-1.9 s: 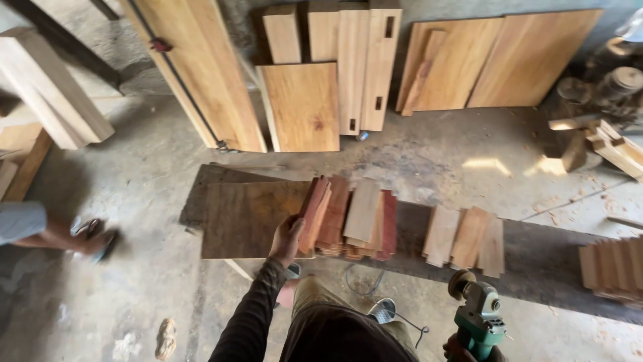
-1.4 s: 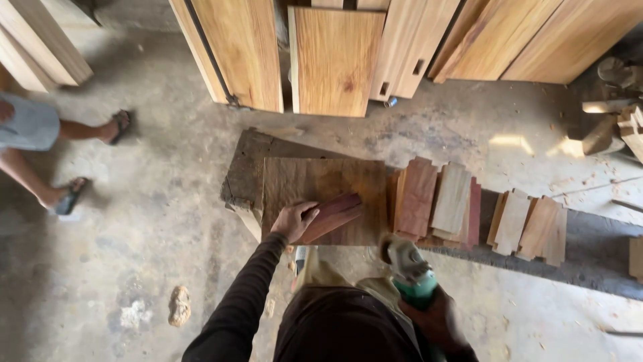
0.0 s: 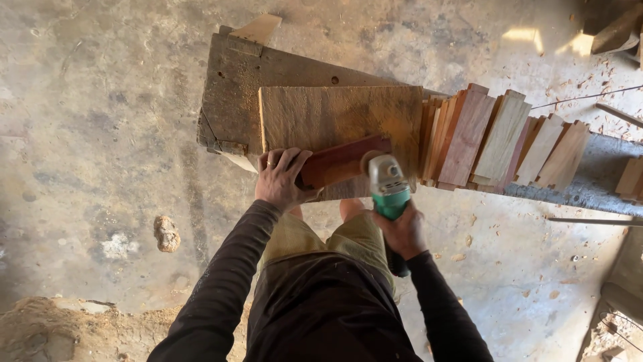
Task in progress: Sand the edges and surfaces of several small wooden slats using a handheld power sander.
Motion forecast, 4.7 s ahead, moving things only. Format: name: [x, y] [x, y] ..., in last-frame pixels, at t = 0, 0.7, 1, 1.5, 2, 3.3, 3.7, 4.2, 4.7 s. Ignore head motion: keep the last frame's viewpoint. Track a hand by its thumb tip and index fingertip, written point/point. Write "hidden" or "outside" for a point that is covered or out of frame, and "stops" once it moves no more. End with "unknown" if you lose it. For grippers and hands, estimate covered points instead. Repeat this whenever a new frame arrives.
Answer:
green handheld power sander: [389, 191] [350, 191] [392, 177] [367, 173] [396, 184] [364, 187] [365, 181] [349, 177] [385, 169]
right hand: [373, 212]/[388, 196] [345, 213]/[360, 196] [372, 199]/[389, 185] [357, 196]/[372, 184] [376, 204]/[394, 191] [352, 209]/[367, 198] [353, 205]/[368, 191] [343, 203]/[356, 189] [371, 194]/[387, 178]

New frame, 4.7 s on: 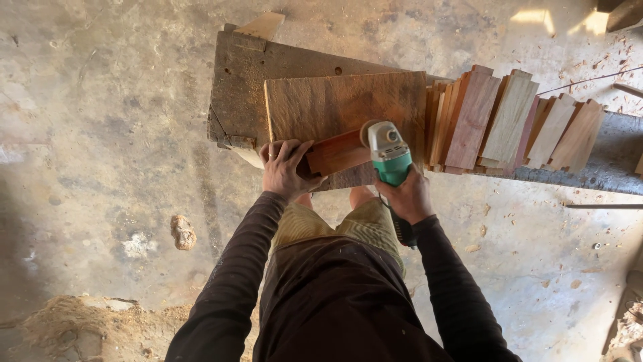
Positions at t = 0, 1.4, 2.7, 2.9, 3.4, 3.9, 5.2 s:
green handheld power sander: [390, 157] [416, 185] [386, 193] [402, 188] [368, 189] [387, 175] [395, 181]
dark red wooden slat: [344, 152] [330, 139] [338, 161] [336, 162] stops
left hand: [321, 181]/[310, 142] [348, 195]/[333, 167] [314, 189]/[304, 154] stops
right hand: [377, 182]/[393, 166] [396, 205]/[414, 195] [373, 214]/[389, 201] [383, 208]/[402, 196] [358, 210]/[376, 195] [371, 196]/[387, 185] [377, 202]/[395, 191]

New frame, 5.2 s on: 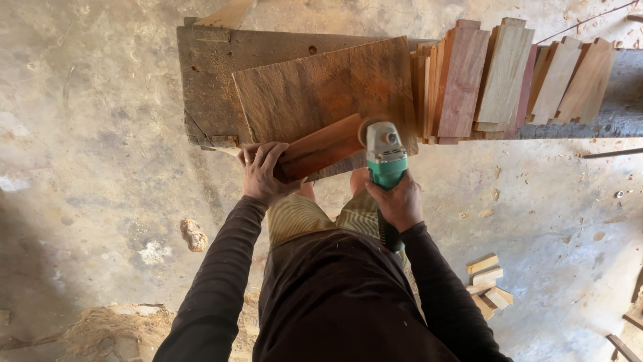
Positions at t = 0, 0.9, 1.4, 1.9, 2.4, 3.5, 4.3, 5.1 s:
green handheld power sander: [386, 159] [390, 171] [341, 174] [379, 162] [353, 170] [382, 170] [349, 183] [351, 164]
right hand: [369, 183]/[388, 169] [377, 195]/[395, 183] [341, 201]/[356, 175] [372, 188]/[389, 167] [349, 194]/[364, 177] [371, 195]/[388, 177] [345, 207]/[359, 183] [344, 189]/[360, 173]

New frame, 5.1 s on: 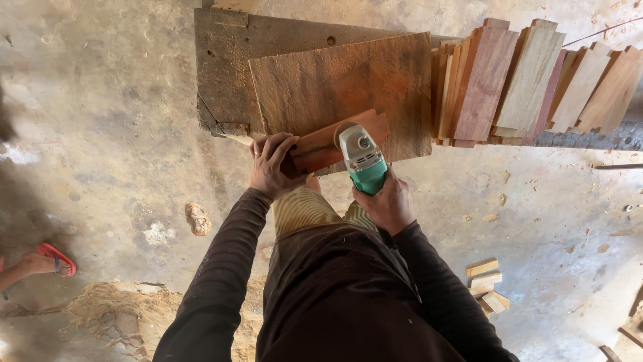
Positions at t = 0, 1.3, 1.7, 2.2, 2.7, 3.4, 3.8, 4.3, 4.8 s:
green handheld power sander: [364, 162] [383, 153] [412, 158] [379, 189] [345, 199] [419, 170] [364, 187] [405, 168] [446, 173]
dark red wooden slat: [334, 143] [331, 143] [333, 142] [343, 146] [349, 145] [349, 146] [348, 144] [349, 143] [337, 141]
left hand: [306, 177]/[297, 139] [307, 173]/[293, 145] [311, 179]/[304, 136] [314, 167]/[316, 147] [318, 169]/[321, 146] [317, 167]/[321, 144] [317, 167]/[321, 143] [316, 164]/[322, 141] [314, 175]/[310, 134]
right hand: [355, 187]/[372, 171] [364, 178]/[384, 165] [390, 182]/[412, 172] [364, 219]/[382, 197] [340, 225]/[354, 197] [403, 200]/[420, 181] [364, 217]/[374, 189] [396, 199]/[411, 177] [424, 203]/[443, 189]

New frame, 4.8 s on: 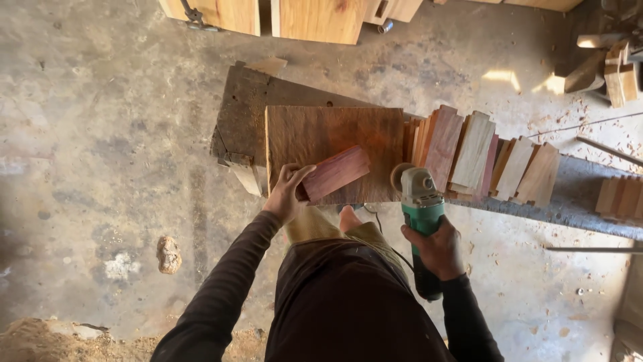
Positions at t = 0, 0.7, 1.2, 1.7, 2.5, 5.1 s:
green handheld power sander: [422, 204] [338, 205] [355, 198] [400, 189] [346, 190] hidden
dark red wooden slat: [334, 174] [341, 168] [338, 168] [339, 167] [338, 167] [515, 162]
left hand: [311, 203]/[313, 166] [309, 181]/[313, 167] [309, 181]/[310, 165] [311, 179]/[311, 164] [308, 181]/[309, 165] [494, 192]/[513, 170]
right hand: [405, 229]/[420, 219] [336, 232]/[346, 204] [349, 224]/[361, 201] [389, 214]/[404, 199] [345, 218]/[354, 196] unknown

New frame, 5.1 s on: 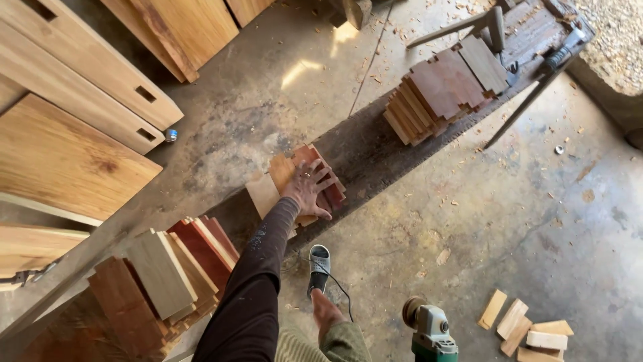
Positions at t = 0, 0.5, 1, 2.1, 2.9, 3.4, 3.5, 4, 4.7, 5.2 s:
green handheld power sander: hidden hidden [342, 281] outside outside outside outside outside outside [308, 359]
reddish-brown wooden slat: [126, 307] [126, 307] [153, 309] outside outside outside outside [135, 355] [113, 339] [113, 339]
pale wooden slat: [161, 274] [161, 274] [161, 274] [161, 274] [161, 274] [161, 274] [161, 274] [161, 274] [215, 251] outside
left hand: [329, 220]/[335, 178] [228, 244]/[173, 248] [180, 306]/[137, 311] outside outside outside outside outside [247, 259]/[185, 239] outside

